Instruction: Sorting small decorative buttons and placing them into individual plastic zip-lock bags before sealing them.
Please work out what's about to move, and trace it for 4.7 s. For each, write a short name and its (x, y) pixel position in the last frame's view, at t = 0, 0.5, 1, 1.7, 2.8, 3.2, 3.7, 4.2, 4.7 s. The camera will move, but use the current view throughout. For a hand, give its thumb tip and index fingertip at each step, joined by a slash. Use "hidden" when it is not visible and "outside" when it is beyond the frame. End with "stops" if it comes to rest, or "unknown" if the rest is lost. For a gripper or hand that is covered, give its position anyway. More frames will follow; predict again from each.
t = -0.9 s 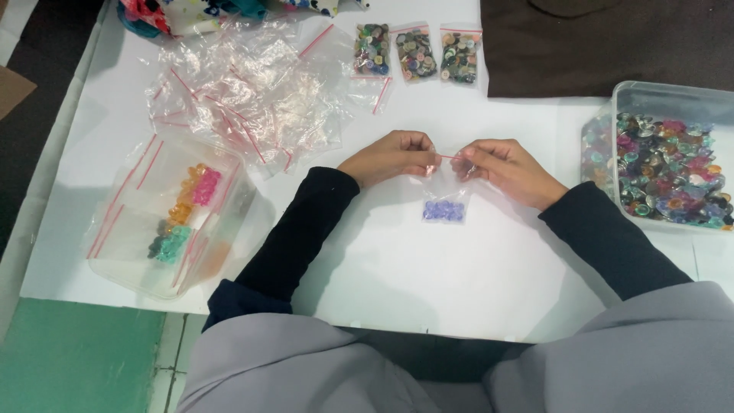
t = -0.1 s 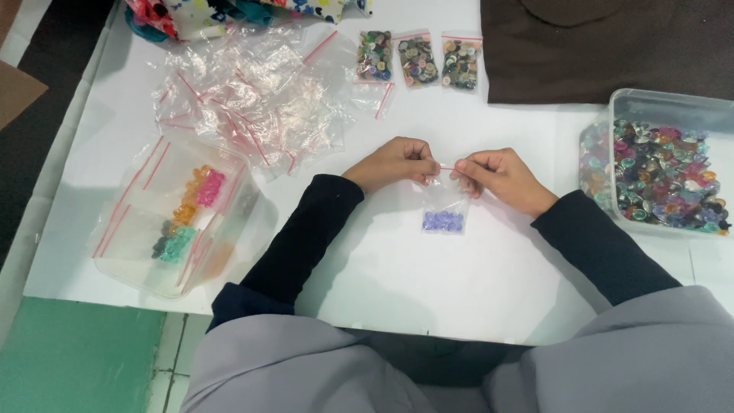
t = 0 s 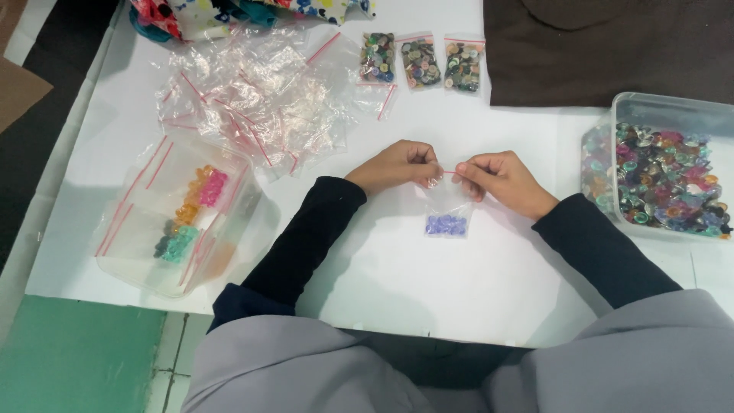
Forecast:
small zip-lock bag of purple buttons: (446, 206) (450, 209) (450, 206) (444, 205) (79, 193) (103, 219) (142, 209) (156, 218) (148, 231)
left hand: (444, 180)/(438, 177) (449, 176)/(444, 179) (446, 173)/(441, 177) (435, 179)/(433, 177) (51, 198)/(53, 203) (79, 236)/(76, 237) (132, 231)/(64, 191) (132, 212)/(111, 197) (127, 210)/(111, 198)
right hand: (459, 166)/(461, 187) (458, 173)/(462, 187) (463, 167)/(464, 183) (457, 168)/(451, 177) (70, 147)/(76, 148) (108, 191)/(105, 188) (134, 180)/(130, 178) (156, 202)/(184, 200) (106, 229)/(188, 231)

